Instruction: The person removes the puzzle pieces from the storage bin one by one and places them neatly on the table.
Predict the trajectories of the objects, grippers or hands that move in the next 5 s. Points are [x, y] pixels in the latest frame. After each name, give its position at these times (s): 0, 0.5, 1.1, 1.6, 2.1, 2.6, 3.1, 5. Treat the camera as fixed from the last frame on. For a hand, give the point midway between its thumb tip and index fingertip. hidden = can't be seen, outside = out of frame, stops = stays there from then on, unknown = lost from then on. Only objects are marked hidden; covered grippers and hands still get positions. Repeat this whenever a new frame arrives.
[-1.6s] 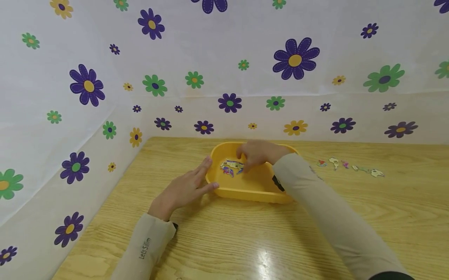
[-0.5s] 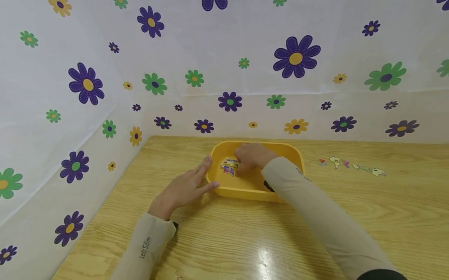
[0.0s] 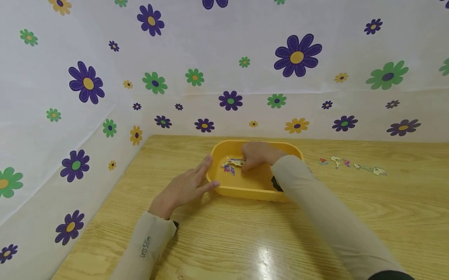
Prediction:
long white and blue puzzle piece: [236, 163] [246, 156] [252, 146] [272, 144] [294, 147] [316, 148] [345, 149] [399, 172]
right hand: [247, 166] [255, 161] [261, 152] [278, 150] [298, 154] [319, 154] [347, 156] [384, 158]

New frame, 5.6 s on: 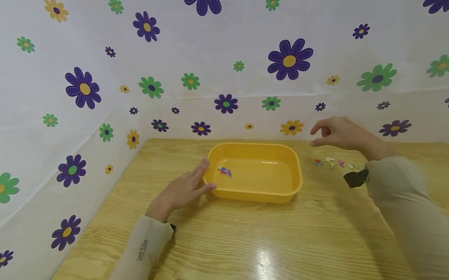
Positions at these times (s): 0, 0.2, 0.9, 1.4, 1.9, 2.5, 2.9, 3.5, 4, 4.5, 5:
small purple puzzle piece: [225, 171] [225, 171] [225, 171] [225, 171] [225, 171] [225, 172] [224, 172] [235, 159] [254, 148] [272, 149] [293, 148]
right hand: [309, 141] [289, 142] [245, 153] [231, 165] [227, 170] [226, 173] [226, 174] [236, 161] [253, 151] [270, 151] [289, 151]

